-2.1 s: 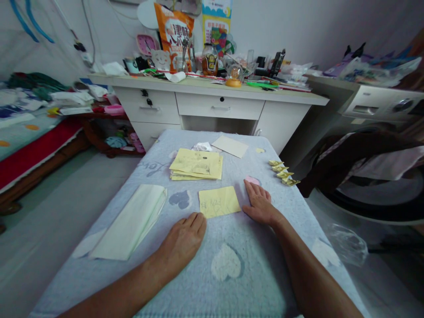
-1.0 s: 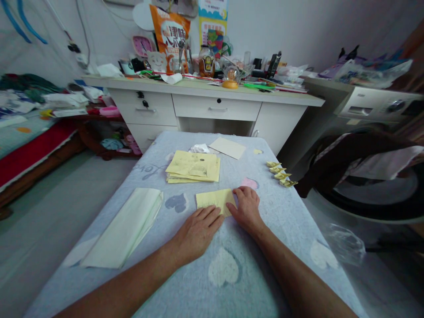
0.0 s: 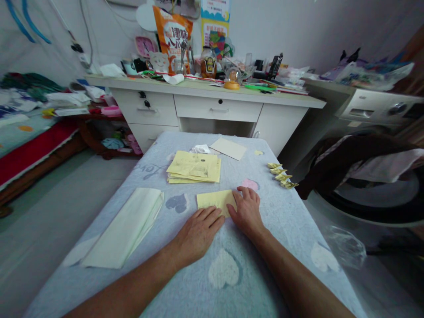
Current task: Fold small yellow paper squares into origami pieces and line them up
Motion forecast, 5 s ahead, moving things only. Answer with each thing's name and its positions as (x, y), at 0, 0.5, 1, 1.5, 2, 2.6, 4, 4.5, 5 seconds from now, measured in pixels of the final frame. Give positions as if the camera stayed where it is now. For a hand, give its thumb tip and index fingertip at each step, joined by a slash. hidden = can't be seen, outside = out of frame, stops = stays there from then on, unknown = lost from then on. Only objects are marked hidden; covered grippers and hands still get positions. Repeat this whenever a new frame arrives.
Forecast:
left hand: (215, 228)/(226, 220) (215, 228)/(225, 220) (218, 224)/(224, 214) (223, 214)/(226, 208) (223, 215)/(228, 204) (222, 215)/(228, 203) (206, 229)/(215, 223) (190, 232)/(200, 229) (204, 232)/(208, 231)
right hand: (229, 205)/(232, 193) (231, 201)/(232, 195) (230, 197)/(233, 202) (233, 197)/(234, 202) (233, 197)/(234, 201) (233, 197)/(234, 201) (222, 209)/(226, 199) (211, 214)/(226, 201) (219, 215)/(231, 195)

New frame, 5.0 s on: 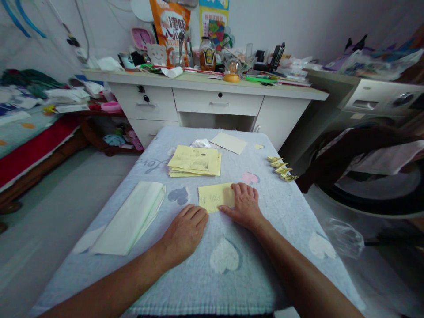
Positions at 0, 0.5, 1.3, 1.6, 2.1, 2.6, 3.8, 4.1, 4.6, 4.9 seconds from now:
small yellow folded paper sheet: (217, 196) (218, 197) (216, 197) (215, 191) (207, 192) (208, 195) (216, 205) (217, 202) stops
left hand: (205, 223)/(209, 222) (203, 223)/(206, 224) (207, 212)/(209, 195) (203, 202)/(197, 208) (209, 199)/(210, 191) (209, 200)/(207, 187) (202, 208)/(207, 194) (206, 219)/(212, 217) (209, 216)/(211, 217) (208, 216)/(211, 216)
right hand: (220, 207)/(231, 188) (241, 202)/(245, 181) (229, 207)/(227, 205) (227, 199)/(226, 201) (214, 216)/(213, 212) (219, 219)/(212, 211) (222, 228)/(221, 229) (225, 224)/(221, 224) (226, 215)/(229, 220) (225, 217)/(228, 216)

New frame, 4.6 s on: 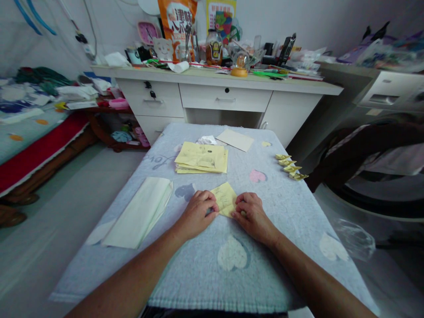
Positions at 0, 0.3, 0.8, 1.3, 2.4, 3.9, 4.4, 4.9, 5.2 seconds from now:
left hand: (216, 213)/(218, 214) (215, 213)/(218, 213) (217, 208)/(219, 208) (217, 199)/(213, 200) (209, 200)/(210, 184) (214, 209)/(216, 211) stops
right hand: (233, 213)/(236, 217) (233, 214)/(236, 214) (238, 214)/(236, 210) (238, 205)/(238, 193) (233, 222)/(228, 222) (233, 208)/(237, 213) stops

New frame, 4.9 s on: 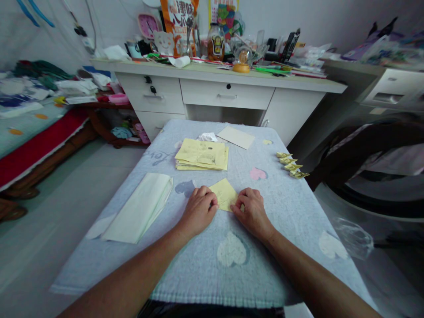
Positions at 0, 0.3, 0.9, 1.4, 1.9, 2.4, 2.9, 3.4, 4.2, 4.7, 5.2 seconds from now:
small yellow folded paper sheet: (224, 195) (224, 195) (224, 195) (225, 194) (224, 194) (225, 194) (228, 198) (226, 197) (228, 190) (225, 195) (226, 207)
left hand: (215, 205)/(216, 206) (214, 206)/(217, 205) (214, 206)/(227, 203) (218, 206)/(227, 202) (216, 205)/(229, 200) (218, 205)/(230, 200) (215, 206)/(230, 200) (216, 206)/(221, 180) (217, 197)/(206, 176) (212, 189)/(213, 194) (220, 194)/(218, 195)
right hand: (233, 205)/(237, 210) (233, 205)/(237, 209) (233, 204)/(237, 209) (233, 205)/(236, 206) (233, 204)/(232, 205) (222, 204)/(232, 192) (241, 210)/(246, 184) (236, 202)/(239, 179) (229, 194)/(226, 188) (225, 201)/(221, 192) (235, 190)/(234, 185)

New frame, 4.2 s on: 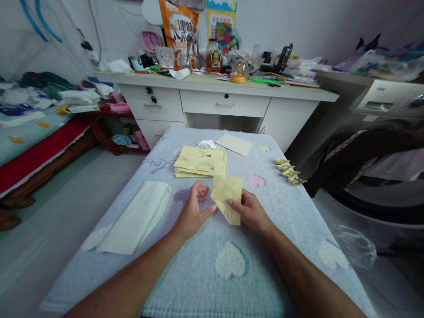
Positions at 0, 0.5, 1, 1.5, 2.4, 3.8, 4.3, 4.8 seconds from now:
small yellow folded paper sheet: (227, 198) (223, 203) (225, 215) (223, 218) (218, 222) stops
left hand: (215, 205)/(205, 183) (210, 197)/(211, 202) (218, 202)/(216, 202) (218, 204)/(216, 192) (215, 206)/(218, 203) stops
right hand: (227, 202)/(225, 195) (223, 210)/(219, 200) (233, 198)/(233, 192) (232, 199)/(232, 199) (227, 214)/(221, 214) (226, 220)/(218, 216) stops

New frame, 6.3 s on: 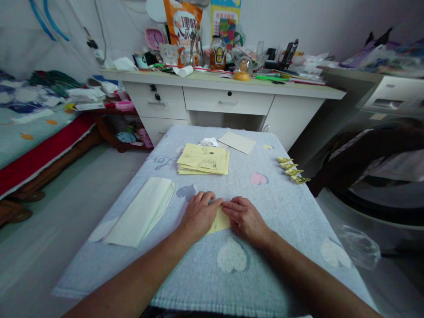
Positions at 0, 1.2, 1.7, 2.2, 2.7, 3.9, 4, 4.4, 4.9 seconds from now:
small yellow folded paper sheet: (220, 220) (220, 219) (222, 217) (225, 217) (221, 217) (218, 219) (219, 217) (222, 208) (221, 210)
left hand: (216, 208)/(223, 201) (218, 207)/(222, 202) (216, 208)/(223, 203) (215, 209)/(223, 203) (214, 207)/(218, 195) (219, 201)/(213, 208) (219, 200)/(214, 205) (218, 202)/(218, 195) (219, 215)/(223, 200)
right hand: (232, 218)/(219, 213) (232, 218)/(220, 212) (237, 219)/(227, 217) (254, 227)/(246, 229) (230, 207)/(233, 205) (227, 206)/(230, 206) (229, 206)/(230, 206) (234, 201)/(234, 203) (231, 209)/(223, 206)

